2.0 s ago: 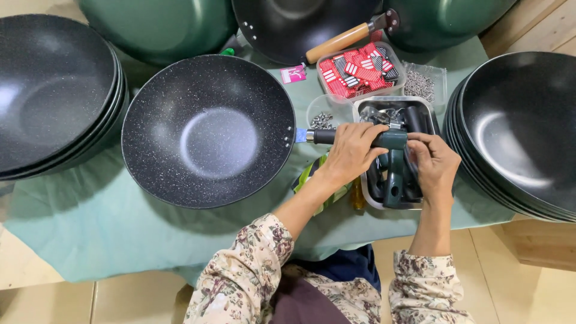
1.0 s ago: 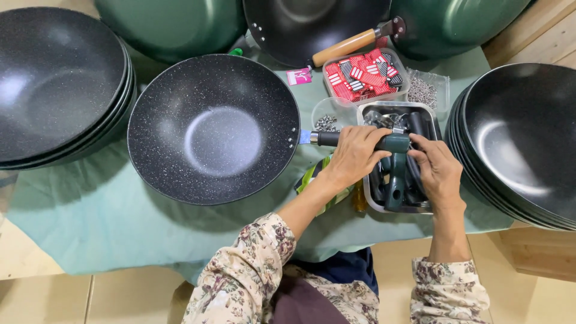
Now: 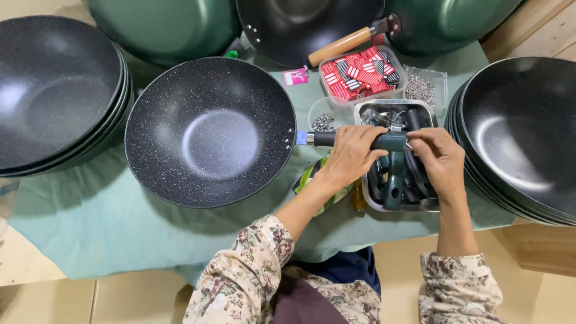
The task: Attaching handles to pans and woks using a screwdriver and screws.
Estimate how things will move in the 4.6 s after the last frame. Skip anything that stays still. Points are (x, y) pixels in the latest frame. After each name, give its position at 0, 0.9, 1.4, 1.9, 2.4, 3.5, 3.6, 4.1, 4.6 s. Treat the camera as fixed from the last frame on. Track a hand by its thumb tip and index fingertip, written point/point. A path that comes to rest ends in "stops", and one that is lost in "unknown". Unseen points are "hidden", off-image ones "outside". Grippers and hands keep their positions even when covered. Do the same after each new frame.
right hand: (414, 137)/(412, 132) (403, 129)/(408, 148) (407, 145)/(404, 134) (405, 130)/(411, 149) (407, 143)/(407, 131) (406, 131)/(404, 130) (407, 140)/(404, 133) (406, 136)/(403, 142) (401, 130)/(405, 148)

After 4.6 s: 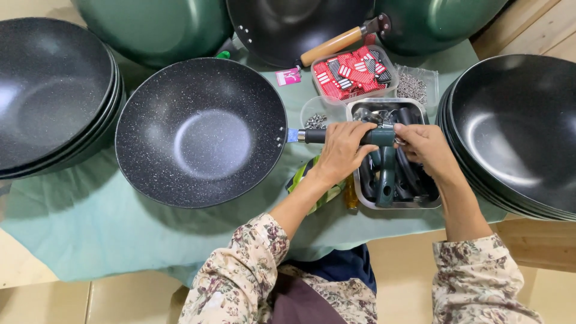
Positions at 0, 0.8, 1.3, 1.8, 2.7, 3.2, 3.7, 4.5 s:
right hand: (395, 127)/(399, 145) (398, 142)/(396, 137) (398, 133)/(399, 147) (396, 134)/(398, 146) (396, 148)/(396, 135) (395, 127)/(403, 147) (400, 144)/(399, 127) (398, 136)/(391, 136)

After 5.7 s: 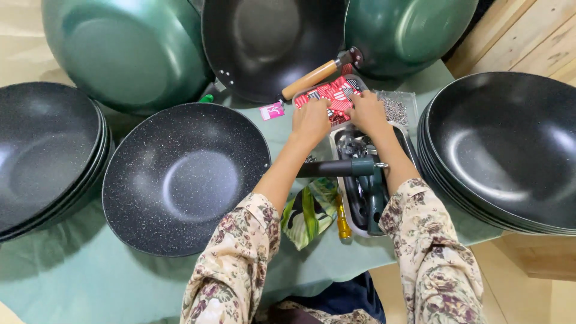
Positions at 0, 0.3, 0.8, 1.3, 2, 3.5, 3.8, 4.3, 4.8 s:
red and white striped tag: hidden hidden hidden hidden (342, 114) (344, 121) (349, 120) (355, 119) (340, 123)
left hand: (325, 118)/(330, 106) (332, 113)/(334, 100) (341, 107)/(335, 105) (339, 106)/(342, 105) (344, 109)/(345, 106) (341, 116)/(343, 114) (348, 116)/(350, 115) (353, 115)/(355, 113) (336, 119)/(340, 121)
right hand: (346, 110)/(351, 99) (344, 108)/(347, 106) (388, 107)/(390, 111) (392, 109)/(397, 109) (394, 103)/(396, 103) (397, 104)/(400, 101) (391, 110)/(394, 107) (397, 101)/(399, 99) (391, 92)/(388, 89)

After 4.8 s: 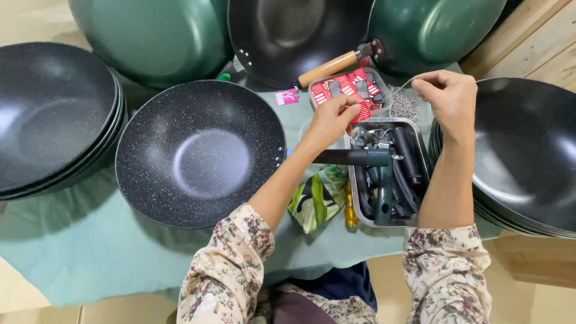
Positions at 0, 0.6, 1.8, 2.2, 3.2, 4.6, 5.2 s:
red and white striped tag: (361, 112) (313, 209) (304, 237) (299, 238) (293, 239) (332, 218) hidden
short silver ball chain: (400, 87) (333, 189) (316, 223) (301, 227) hidden (349, 213) (382, 182)
left hand: (358, 107)/(361, 110) (310, 203)/(319, 194) (301, 224)/(308, 229) (297, 227)/(301, 233) (297, 221)/(303, 221) (348, 216)/(347, 212) (370, 181)/(366, 179)
right hand: (415, 86)/(412, 82) (344, 186)/(339, 182) (326, 217)/(324, 208) (302, 227)/(300, 222) (288, 235)/(287, 231) (349, 214)/(351, 211) (392, 186)/(392, 183)

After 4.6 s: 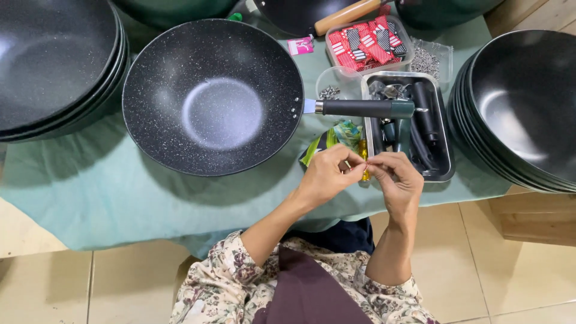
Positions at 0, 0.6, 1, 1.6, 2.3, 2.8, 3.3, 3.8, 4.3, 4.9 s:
red and white striped tag: (347, 167) hidden hidden hidden hidden hidden hidden hidden hidden (401, 133)
short silver ball chain: (365, 163) (401, 132) (414, 137) (417, 125) (417, 124) (415, 121) (417, 113) hidden hidden (431, 104)
left hand: (363, 166)/(363, 162) (388, 131)/(384, 128) (406, 143)/(402, 144) (408, 143)/(403, 145) (410, 141)/(402, 141) (408, 137)/(403, 137) (408, 125)/(404, 126) (424, 115)/(421, 118) (426, 109)/(423, 110) (426, 99)/(434, 96)
right hand: (366, 163)/(368, 160) (410, 137)/(410, 135) (426, 122)/(431, 118) (424, 114)/(454, 99) (425, 112)/(457, 97) (426, 108)/(429, 96) (420, 112)/(417, 101) (435, 108)/(449, 97) (434, 106)/(442, 103) (435, 102)/(442, 97)

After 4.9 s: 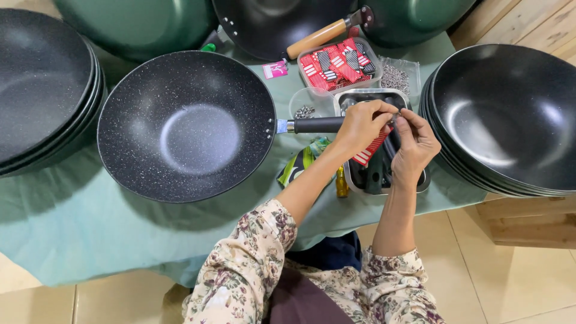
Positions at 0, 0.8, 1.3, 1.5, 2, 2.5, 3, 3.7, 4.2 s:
short silver ball chain: (394, 118) (389, 123) (389, 118) (386, 120) (387, 120) (389, 118) (391, 117) (386, 116) (382, 117)
left hand: (390, 114)/(396, 111) (387, 118)/(388, 89) (386, 117)/(384, 85) (384, 117)/(381, 85) (384, 118)/(396, 83) (385, 125)/(394, 104) (388, 119)/(387, 117) (383, 117)/(382, 118) (378, 117)/(377, 123)
right hand: (397, 116)/(403, 111) (391, 120)/(394, 120) (390, 119)/(393, 115) (389, 118)/(393, 116) (392, 115)/(392, 113) (395, 116)/(392, 118) (398, 117)/(397, 117) (388, 118)/(391, 114) (386, 118)/(387, 117)

